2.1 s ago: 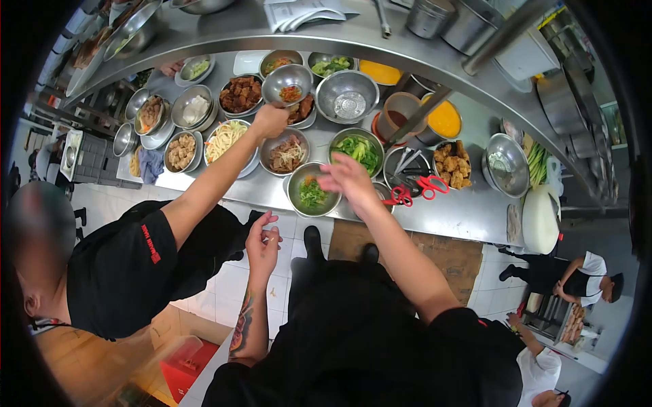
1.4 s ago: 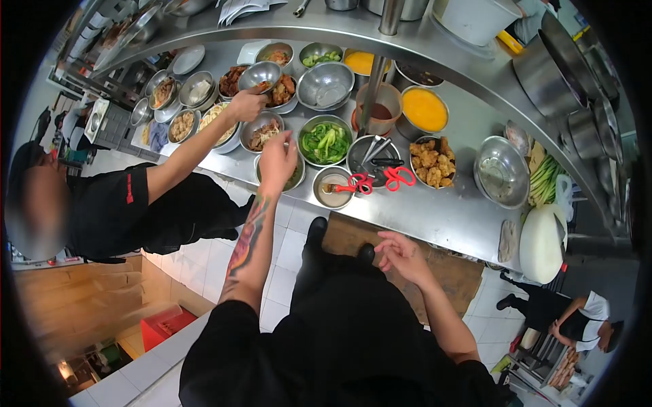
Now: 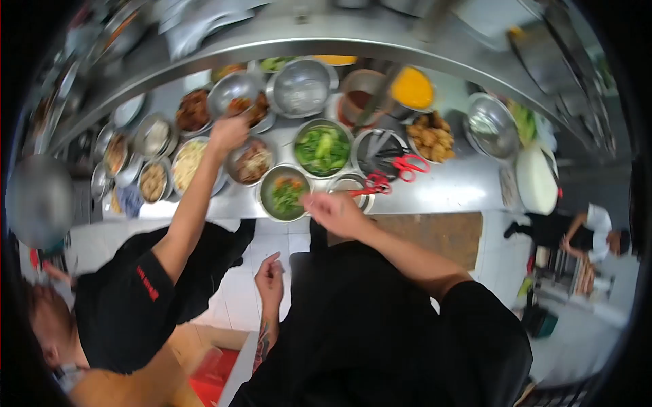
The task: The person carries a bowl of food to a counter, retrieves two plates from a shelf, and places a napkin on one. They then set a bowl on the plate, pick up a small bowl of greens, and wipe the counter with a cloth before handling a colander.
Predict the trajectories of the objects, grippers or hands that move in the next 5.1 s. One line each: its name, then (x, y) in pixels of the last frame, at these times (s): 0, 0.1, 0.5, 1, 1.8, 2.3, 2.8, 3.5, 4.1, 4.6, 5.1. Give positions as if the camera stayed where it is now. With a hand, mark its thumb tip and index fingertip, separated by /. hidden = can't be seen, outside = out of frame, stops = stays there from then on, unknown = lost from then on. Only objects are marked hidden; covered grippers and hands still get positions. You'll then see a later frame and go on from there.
perforated steel colander: (491, 124) (491, 124) (491, 124) (500, 113) (501, 120) (493, 127) (466, 93) (470, 97) stops
grey wiping cloth: (508, 188) (508, 188) (508, 188) (508, 188) (508, 188) (508, 188) (508, 188) (524, 159) (491, 167) (504, 149) (467, 222)
left hand: (277, 261)/(278, 252) (283, 258)/(284, 251) (297, 265)/(295, 265) (366, 285)/(363, 281) (361, 295)/(361, 294) (362, 297)/(362, 296) (350, 282)/(349, 279) (413, 278)/(410, 275) (420, 291)/(417, 289) (417, 281)/(412, 278) (478, 245)/(474, 238)
right hand: (311, 200)/(309, 196) (366, 227)/(364, 225) (510, 164)/(503, 168) (522, 143)/(524, 145) (520, 147)/(520, 150) (507, 148)/(504, 146) (484, 120)/(479, 119) (531, 151)/(531, 142) (500, 170)/(500, 159) (504, 158)/(506, 145) (476, 218)/(474, 215)

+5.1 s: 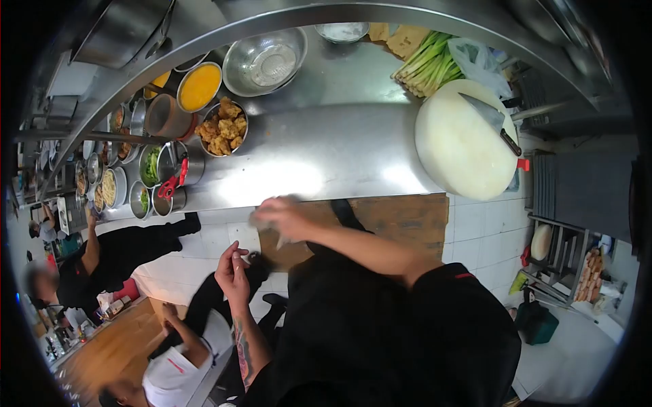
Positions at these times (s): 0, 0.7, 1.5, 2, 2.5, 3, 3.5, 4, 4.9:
perforated steel colander: (264, 61) (264, 61) (264, 61) (264, 61) (264, 61) (264, 61) (264, 61) (261, 68) (225, 203)
grey wiping cloth: (275, 219) (299, 100) (391, 158) (380, 93) (346, 57) (356, 27) (300, 91) (323, 44) (282, 49)
small steel bowl of white powder: (342, 32) (342, 32) (342, 32) (325, 78) (304, 144) (311, 158) stops
small brown paper piece: (380, 32) (380, 32) (380, 32) (380, 32) (380, 32) outside hidden hidden hidden
left hand: (238, 251)/(239, 242) (272, 290)/(273, 284) (307, 231)/(308, 221) (344, 37)/(345, 42) (295, 167)/(298, 165) (307, 183)/(308, 185) (259, 139)/(254, 141) (262, 96)/(272, 96) (235, 259)/(235, 256)
right hand: (278, 214)/(262, 212) (312, 104)/(310, 89) (382, 150)/(385, 128) (357, 118)/(367, 98) (344, 65)/(358, 50) (351, 13)/(354, 3) (325, 83)/(308, 82) (335, 44)/(330, 28) (299, 45)/(290, 34)

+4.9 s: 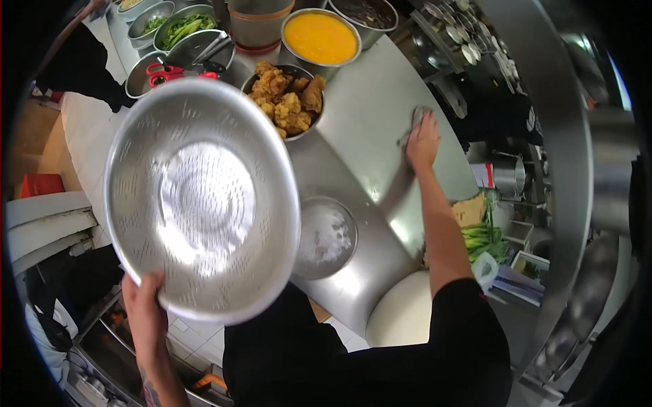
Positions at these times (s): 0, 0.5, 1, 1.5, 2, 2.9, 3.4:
perforated steel colander: (202, 200) (198, 216) (444, 116) (408, 97) stops
grey wiping cloth: (417, 122) (357, 84) (393, 199) (408, 200) (314, 152) (259, 336) (351, 250)
small steel bowl of white powder: (324, 237) (324, 237) (324, 237) (324, 237) (177, 287) (153, 330) (152, 325)
left hand: (152, 271)/(152, 255) (157, 288)/(154, 273) (403, 131)/(403, 138) (344, 188)/(329, 162) (158, 306)/(156, 292) (149, 350)/(148, 343) (147, 345)/(146, 336)
right hand: (416, 127)/(424, 112) (366, 95)/(356, 73) (403, 192)/(397, 173) (403, 212)/(417, 192) (302, 173)/(303, 154) (351, 328)/(337, 341) (372, 252)/(379, 230)

